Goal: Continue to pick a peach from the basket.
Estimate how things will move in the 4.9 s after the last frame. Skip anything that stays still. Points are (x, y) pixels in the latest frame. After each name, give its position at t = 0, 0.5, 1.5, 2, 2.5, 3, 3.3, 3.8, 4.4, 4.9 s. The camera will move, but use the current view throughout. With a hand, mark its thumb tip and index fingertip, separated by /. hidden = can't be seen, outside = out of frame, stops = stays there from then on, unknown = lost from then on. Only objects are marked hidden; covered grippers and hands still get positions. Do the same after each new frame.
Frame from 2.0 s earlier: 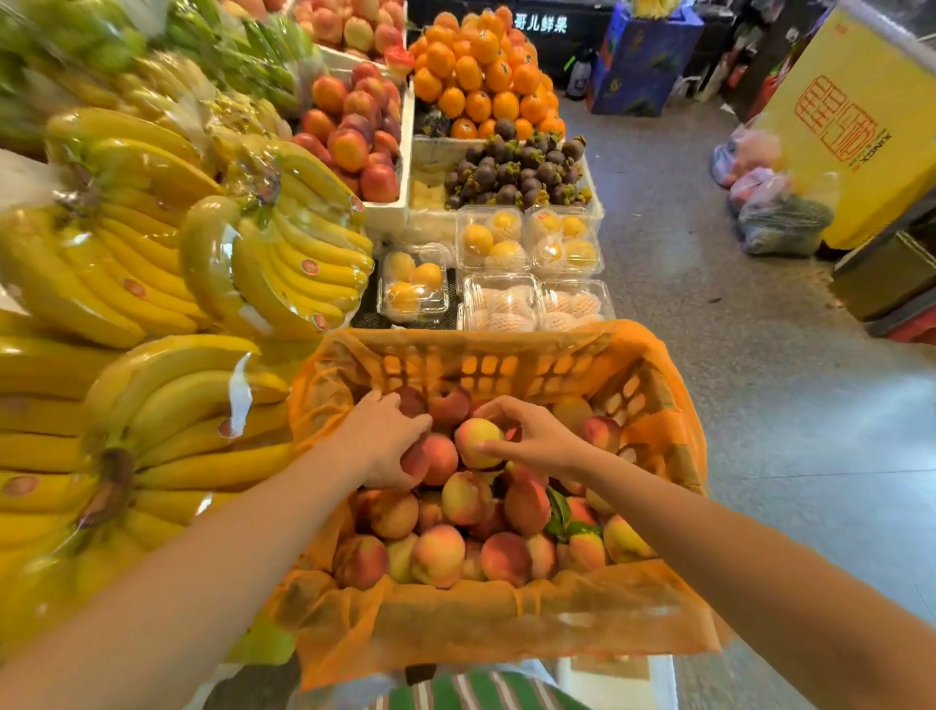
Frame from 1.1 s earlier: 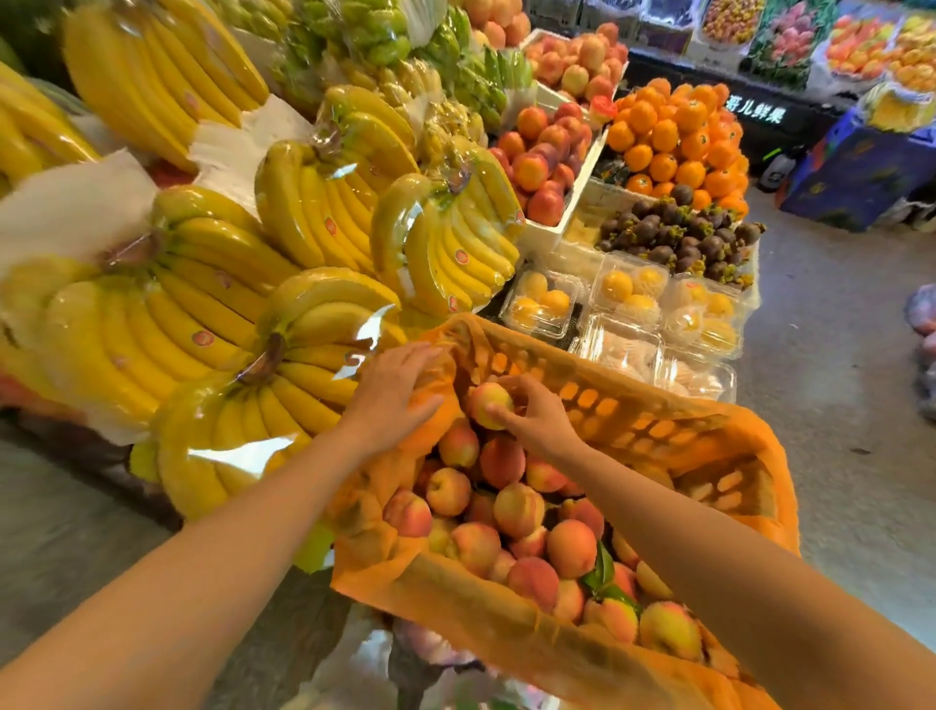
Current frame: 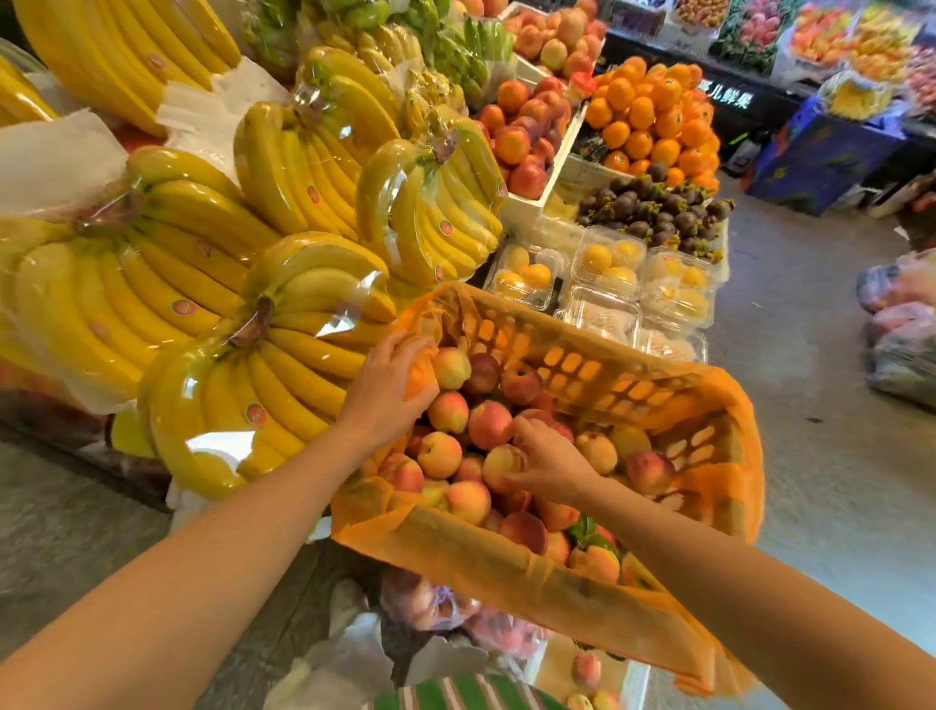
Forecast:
yellow-pink peach: (503, 467) (443, 431) (420, 429) stops
orange-pink peach: (556, 509) (556, 509) (556, 501) (460, 465) (441, 476) stops
red and green peach: hidden hidden hidden hidden hidden hidden hidden (537, 433) (513, 410) (427, 357)
pale yellow-orange peach: (595, 452) (595, 452) (595, 452) (595, 452) (595, 452) (595, 452) (600, 447) (591, 449) (572, 433) (502, 375)
left hand: (434, 386)/(426, 339) (416, 392)/(415, 350) (514, 455)/(513, 434) (431, 411)/(429, 366) (422, 419)/(431, 389) (541, 448)/(556, 417) (544, 451)/(559, 414) (545, 450)/(560, 409) (531, 439)/(530, 382) (452, 371)/(432, 327)
right hand: (496, 476)/(505, 437) (437, 452)/(453, 405) (554, 526)/(544, 473) (463, 484)/(458, 437) (463, 487)/(454, 446) (607, 478)/(612, 448) (592, 463)/(601, 426) (591, 453)/(591, 427) (568, 453)/(576, 412) (491, 391)/(515, 354)

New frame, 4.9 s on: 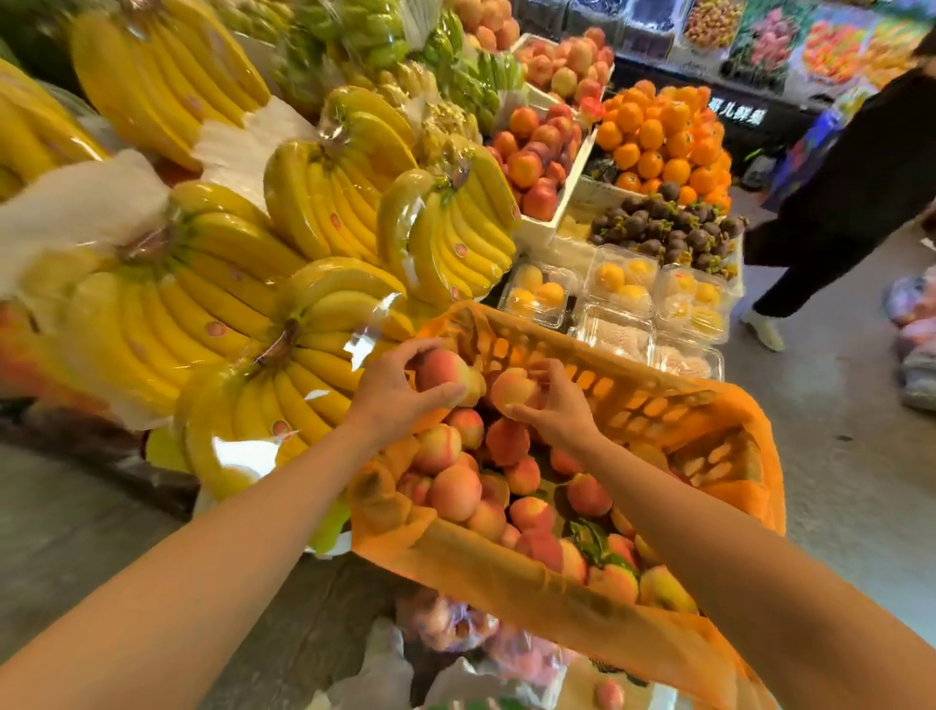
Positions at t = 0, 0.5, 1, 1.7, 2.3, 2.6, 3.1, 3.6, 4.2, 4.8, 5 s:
red and green peach: (442, 373) (439, 377) (473, 388) (508, 472) (496, 474) stops
pale yellow-orange peach: (515, 391) (495, 403) stops
red peach: (538, 550) (538, 550) (538, 550) (538, 550) (538, 550) (538, 550) (538, 550) (531, 516) (477, 434) stops
left hand: (466, 387)/(447, 345) (456, 381)/(442, 344) (493, 396)/(470, 344) (436, 420)/(432, 388) (439, 431)/(431, 391) (472, 433)/(474, 412) (513, 482)/(515, 475) (463, 514)/(455, 500) (461, 511)/(438, 477) (524, 514)/(491, 496) (570, 538)/(530, 513)
right hand: (504, 407)/(527, 371) (486, 424)/(501, 384) (479, 420)/(480, 359) (505, 497)/(488, 448) (500, 501)/(486, 453) (539, 479)/(522, 445) (560, 564)/(528, 523) (531, 532)/(518, 484) (481, 452)/(471, 407) (546, 472)/(528, 429) (601, 496)/(579, 467)

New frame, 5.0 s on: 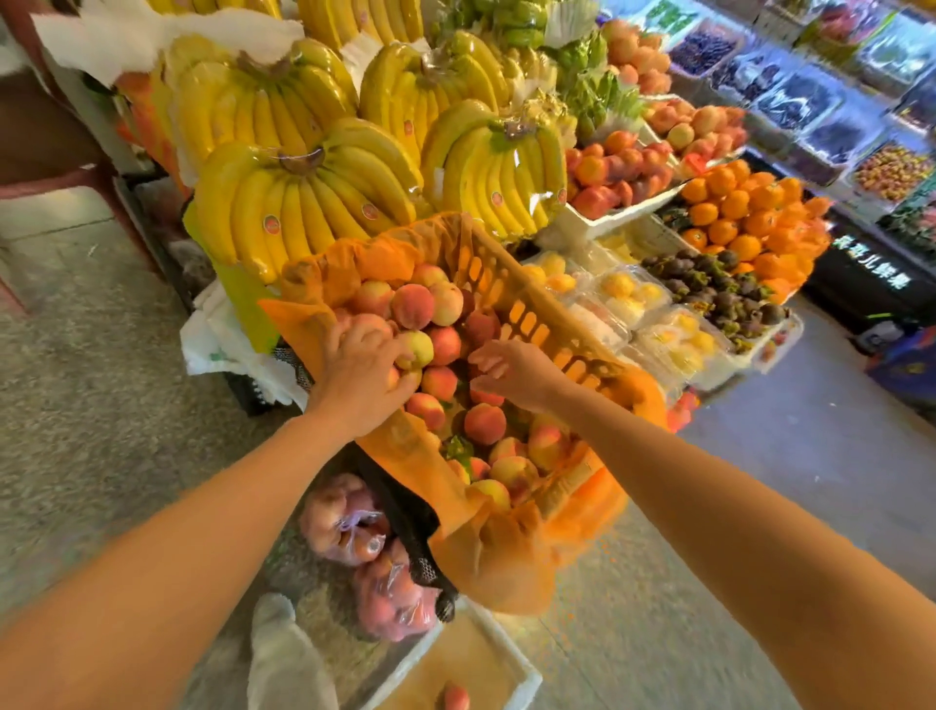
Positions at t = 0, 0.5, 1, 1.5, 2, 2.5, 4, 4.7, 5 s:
yellow-pink peach: hidden hidden hidden hidden hidden (517, 471) (484, 390) (421, 289) (411, 265)
pink and yellow peach: hidden hidden hidden hidden hidden (553, 440) (559, 444) (499, 288) (469, 250)
orange-yellow peach: hidden hidden (455, 466) (413, 399) (411, 411) hidden hidden hidden hidden
left hand: (415, 371)/(404, 356) (405, 384)/(402, 379) (403, 380)/(406, 374) (399, 375)/(399, 367) (396, 371)/(394, 361) (417, 361)/(411, 355) (498, 388)/(489, 376) (449, 299)/(418, 275) (434, 272)/(404, 246)
right hand: (472, 382)/(471, 359) (456, 480)/(446, 453) (453, 484)/(441, 448) (417, 412)/(423, 375) (423, 416)/(418, 387) (455, 385)/(445, 364) (534, 445)/(511, 428) (487, 302)/(488, 275) (460, 266)/(459, 235)

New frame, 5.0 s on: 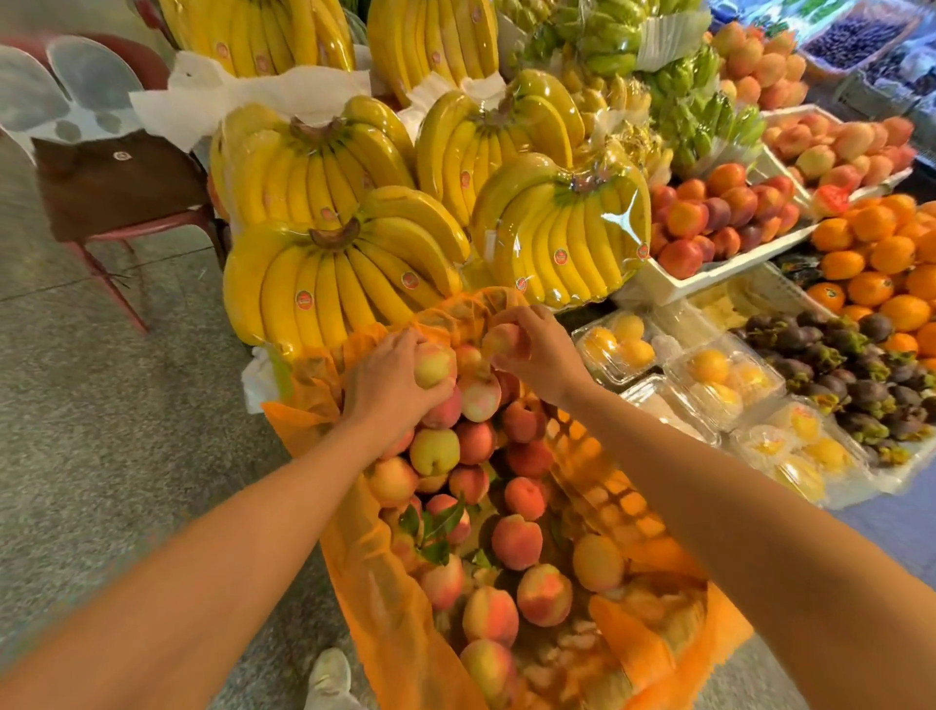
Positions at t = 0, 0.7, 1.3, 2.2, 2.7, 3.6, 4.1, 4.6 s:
yellow-pink peach: (431, 365) (455, 352) (451, 355) (444, 360) stops
dark pink peach: (516, 540) (516, 540) (516, 540) (516, 543) (479, 464) (356, 394) stops
red-orange peach: (490, 616) (490, 616) (490, 616) (490, 616) (490, 616) (490, 616) (491, 618) (499, 585)
left hand: (457, 375)/(427, 340) (470, 364)/(461, 322) (482, 390)/(482, 368) (424, 552)/(423, 546) (402, 522)/(402, 497) (382, 468)/(361, 428) (413, 507)/(397, 467) (425, 517)/(417, 494)
right hand: (494, 360)/(497, 322) (510, 365)/(507, 333) (529, 378)/(528, 348) (530, 561)/(483, 525) (479, 495)/(467, 433) (431, 444)/(422, 416) (510, 624)/(470, 590) (512, 616)/(475, 567)

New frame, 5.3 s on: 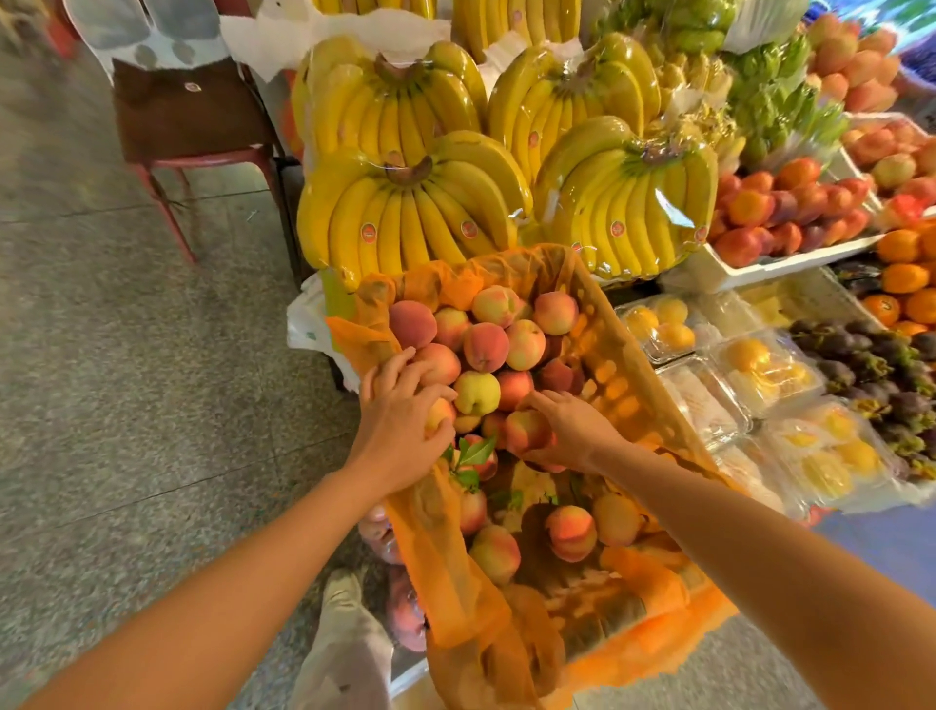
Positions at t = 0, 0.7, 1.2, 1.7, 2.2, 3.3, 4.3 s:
red-orange peach: (526, 430) (545, 418) stops
yellow-green peach: (494, 553) (494, 553) (494, 553) (490, 552) (500, 443) (451, 431) (451, 422)
left hand: (450, 420)/(453, 402) (450, 420)/(454, 409) (452, 418)/(446, 393) (447, 413)/(443, 391) (446, 412)/(446, 388) (441, 412)/(440, 381) (470, 405)/(470, 393)
right hand: (521, 455)/(519, 405) (543, 444)/(545, 392) (520, 477)/(508, 439) (493, 566)/(499, 531) (504, 466)/(499, 416) (452, 452)/(439, 401) (507, 456)/(495, 424)

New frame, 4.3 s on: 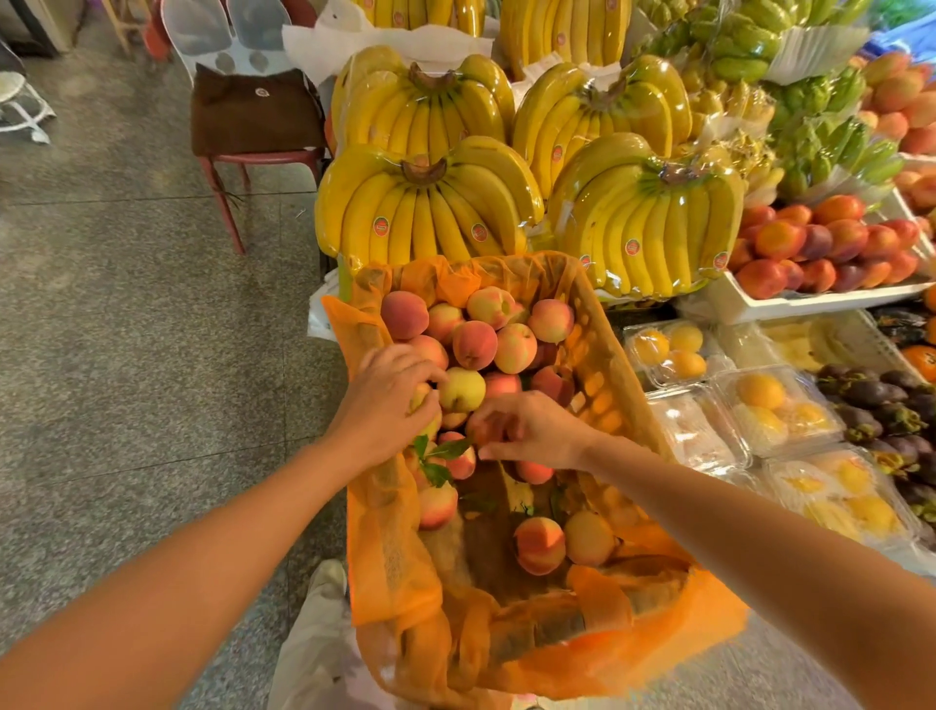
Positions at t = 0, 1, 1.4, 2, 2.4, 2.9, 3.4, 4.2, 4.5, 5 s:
red-orange peach: (531, 424) (531, 424) (531, 424) (531, 424) (529, 423) (527, 413) (525, 399) hidden hidden hidden
orange-red peach: (538, 545) (536, 537) (520, 404) (429, 356) stops
yellow peach: (588, 537) (588, 537) (588, 537) (588, 537) (588, 537) (588, 537) (588, 537) (588, 537) (588, 537) (552, 509)
small red peach: (534, 468) (534, 468) (534, 468) (534, 468) (534, 468) (534, 468) (534, 468) (498, 476) stops
left hand: (439, 392)/(446, 383) (538, 549)/(554, 518) (539, 431)/(539, 380) (440, 389)/(432, 334) (435, 389)/(430, 329) (430, 390)/(426, 327) (432, 389)/(428, 330) (435, 385)/(427, 331) (442, 387)/(433, 332) (439, 393)/(431, 331)
right hand: (476, 451)/(470, 419) (608, 473)/(612, 409) (593, 425)/(593, 366) (514, 403)/(507, 371) (525, 444)/(522, 395) (523, 443)/(529, 394) (514, 419)/(531, 376) (504, 498)/(492, 447) (568, 532)/(542, 496) (561, 527)/(533, 482)

